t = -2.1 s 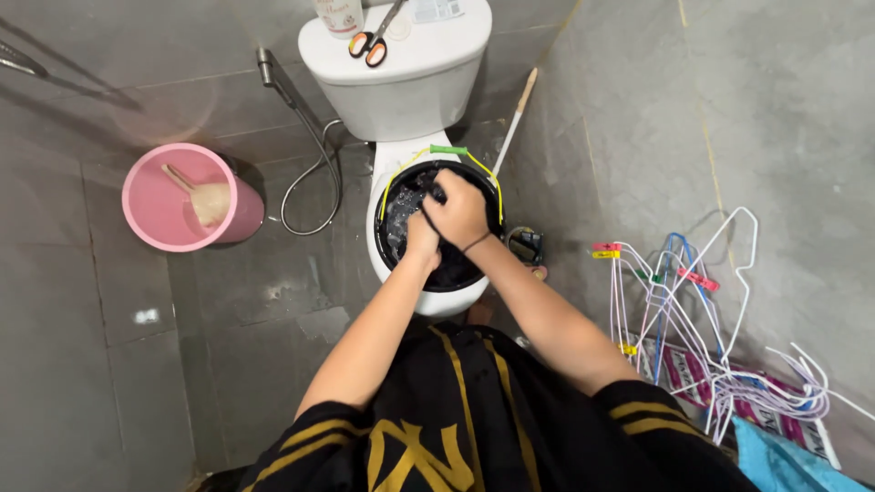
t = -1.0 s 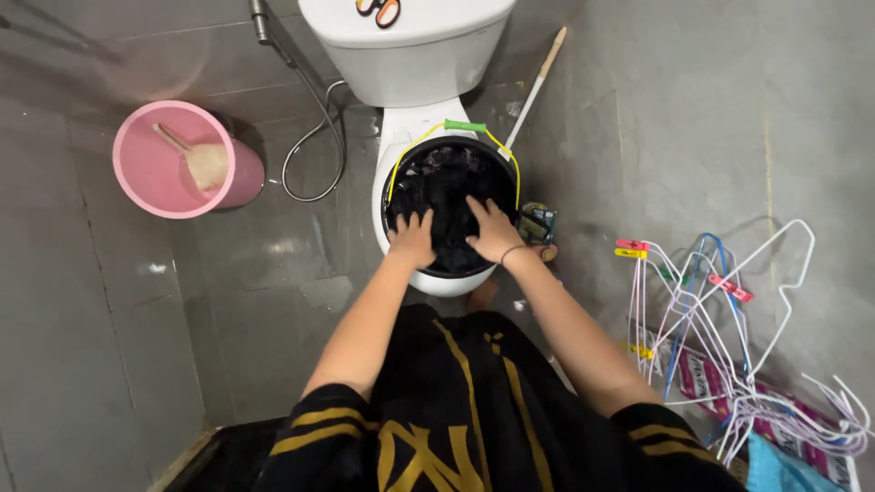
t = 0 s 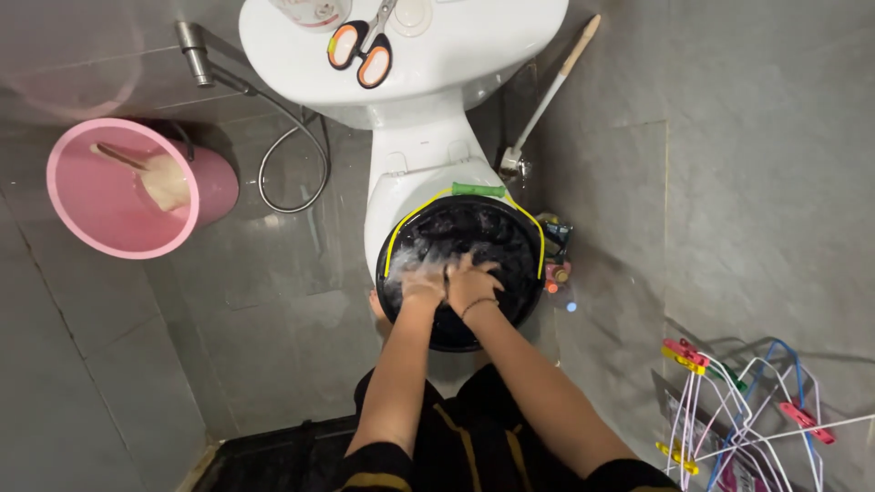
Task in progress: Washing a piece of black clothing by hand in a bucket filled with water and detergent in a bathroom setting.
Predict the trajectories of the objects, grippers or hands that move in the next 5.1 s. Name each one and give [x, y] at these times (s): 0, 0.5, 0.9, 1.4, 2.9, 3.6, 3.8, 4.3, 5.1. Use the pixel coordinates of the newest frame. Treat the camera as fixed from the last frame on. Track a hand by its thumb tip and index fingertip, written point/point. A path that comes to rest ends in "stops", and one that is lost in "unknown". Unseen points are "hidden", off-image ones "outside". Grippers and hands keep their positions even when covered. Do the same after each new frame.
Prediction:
black garment with yellow-green lettering: [451, 273] [449, 274] [450, 282] [453, 288] [437, 265] [452, 253] [459, 251] [481, 265] [491, 262]
left hand: [445, 275]/[442, 262] [430, 264]/[437, 252] [459, 292]/[442, 272] [468, 311]/[440, 284] [432, 286]/[421, 271] [413, 278]/[406, 256] [429, 298]/[425, 277] [450, 290]/[444, 275] [443, 249]/[401, 239]
right hand: [448, 284]/[453, 264] [450, 286]/[446, 249] [447, 311]/[486, 249] [458, 297]/[465, 259] [444, 252]/[436, 219] [500, 240]/[509, 225] [507, 242]/[506, 225] [486, 269]/[489, 237] [548, 288]/[531, 250]

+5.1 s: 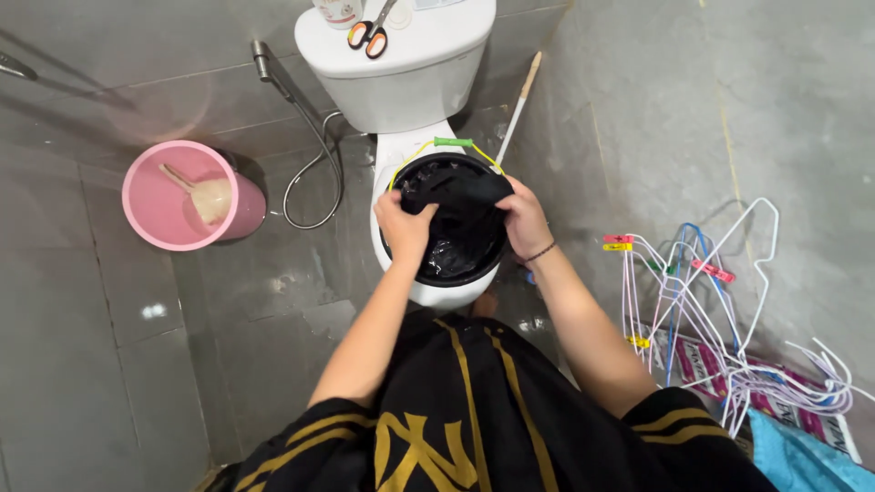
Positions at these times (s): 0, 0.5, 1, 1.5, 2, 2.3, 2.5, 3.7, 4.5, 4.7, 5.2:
black garment with yellow-green lettering: [462, 202] [463, 213] [467, 214] [485, 224] [436, 221] [446, 223] [461, 235] [473, 178] [476, 190] [479, 199] [496, 207]
left hand: [427, 205]/[396, 201] [427, 203]/[434, 200] [512, 235]/[514, 221] [541, 272]/[555, 245] [376, 229]/[367, 214] [433, 209]/[433, 179] [443, 222]/[441, 184] [473, 217]/[471, 187] [479, 239]/[458, 206] [509, 248]/[515, 234] [484, 209]/[481, 194]
right hand: [501, 204]/[485, 178] [498, 209]/[487, 197] [521, 232]/[525, 224] [474, 188]/[462, 179] [459, 195]/[447, 196] [468, 232]/[486, 229] [504, 243]/[501, 247] [471, 196]/[460, 194] [466, 159]/[454, 143] [453, 175]/[450, 151] [464, 182]/[457, 168]

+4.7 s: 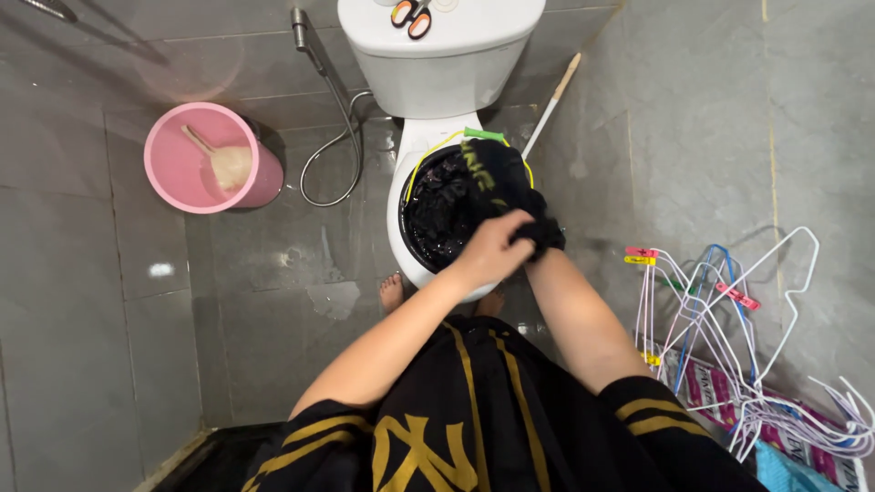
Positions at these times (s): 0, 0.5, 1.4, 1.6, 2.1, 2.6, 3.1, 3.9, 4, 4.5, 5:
black garment with yellow-green lettering: [503, 191] [519, 201] [487, 187] [490, 187] [522, 177] [481, 199] [459, 228] [452, 261] [453, 261] [464, 235] [522, 191]
left hand: [531, 242]/[538, 229] [509, 201]/[507, 186] [432, 154]/[442, 136] [486, 164]/[494, 142] [478, 175]/[473, 168] [472, 200]/[455, 175] [440, 251]/[457, 230] [445, 254]/[450, 244] [444, 259]/[450, 247] [443, 243]/[442, 240] [480, 213]/[484, 142]
right hand: [478, 165]/[478, 140] [488, 173]/[482, 159] [549, 182]/[549, 161] [507, 205]/[522, 143] [558, 159]/[557, 144] [503, 191]/[504, 176] [470, 257]/[465, 216] [464, 251]/[463, 247] [464, 250]/[464, 244] [488, 244]/[483, 219] [544, 214]/[555, 189]

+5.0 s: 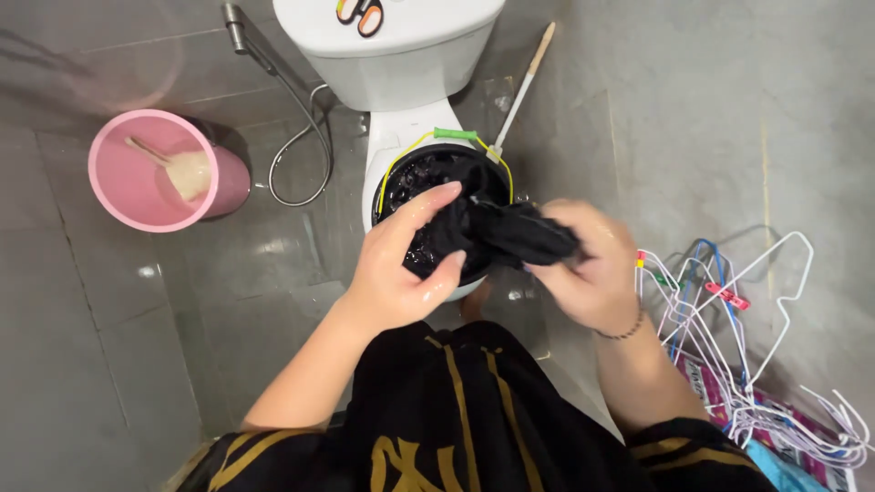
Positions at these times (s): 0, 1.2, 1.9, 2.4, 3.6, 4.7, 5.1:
black garment with yellow-green lettering: [499, 232] [438, 245] [437, 216] [434, 234] [422, 278] [462, 233] [454, 234]
left hand: [456, 259]/[452, 189] [424, 266]/[420, 264] [418, 219]/[418, 229] [434, 209]/[452, 220] [425, 203]/[447, 214] [463, 239]/[446, 215] [452, 264]/[439, 245]
right hand: [525, 252]/[535, 225] [440, 246]/[437, 235] [440, 250]/[445, 235] [412, 237]/[436, 237] [402, 298]/[408, 291] [483, 201]/[473, 201] [461, 223]/[460, 216]

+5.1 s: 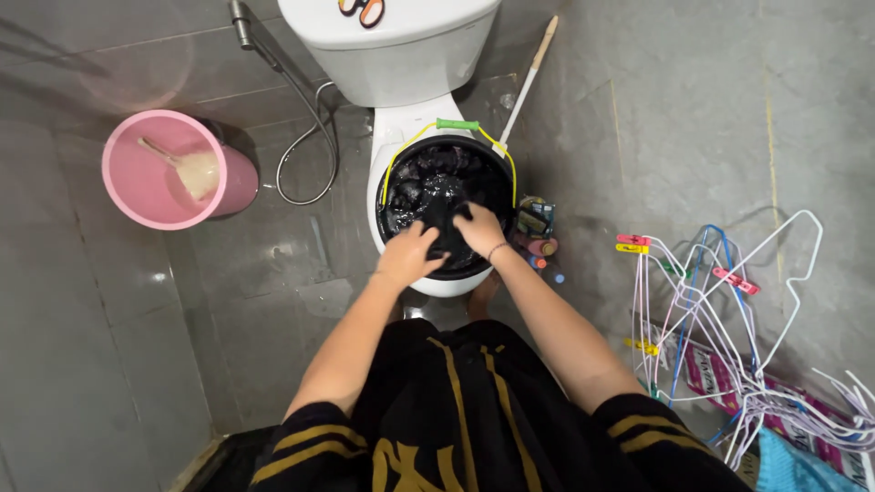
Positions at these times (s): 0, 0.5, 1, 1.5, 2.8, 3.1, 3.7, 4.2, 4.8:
black garment with yellow-green lettering: [446, 225] [444, 219] [439, 229] [441, 209] [440, 214] [440, 214] [440, 214] [440, 214] hidden
dark garment with purple mottled pattern: [446, 160] [446, 160] [446, 160] [446, 160] [439, 166] [463, 175] [449, 170] [462, 157] [504, 195]
left hand: [447, 258]/[434, 239] [426, 269]/[437, 236] [424, 260]/[425, 251] [436, 243]/[434, 231] [445, 289]/[446, 241] [438, 281]/[446, 258] [434, 281]/[434, 273] [429, 276]/[432, 266] [470, 202]/[472, 168]
right hand: [457, 218]/[456, 211] [447, 267]/[440, 230] [441, 254]/[446, 260] [475, 227]/[481, 185] [446, 175]/[452, 166] [476, 195]/[480, 183] [464, 200]/[467, 185] [480, 187]/[493, 185] [485, 214]/[505, 187]

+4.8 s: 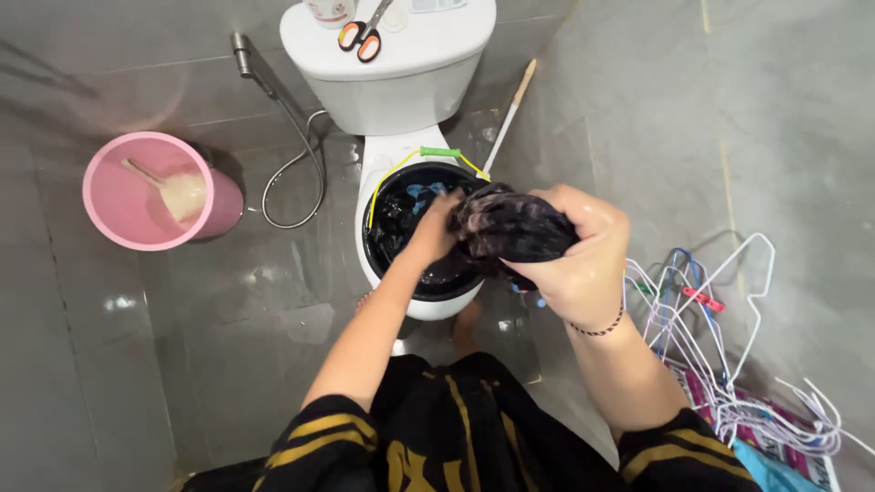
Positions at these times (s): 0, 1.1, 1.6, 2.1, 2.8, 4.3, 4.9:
dark garment with purple mottled pattern: [503, 227] [423, 239] [419, 253] [428, 270] [434, 239] [441, 230] [446, 233]
left hand: [465, 232]/[468, 200] [438, 291]/[433, 266] [420, 282]/[416, 267] [426, 266]/[426, 261] [423, 240]/[421, 235] [404, 245]/[398, 231] [432, 230]/[422, 229]
right hand: [496, 244]/[513, 221] [445, 269]/[440, 226] [432, 267]/[432, 234] [431, 253]/[437, 254] [441, 223]/[457, 198] [488, 218]/[493, 201] [451, 274]/[456, 245]

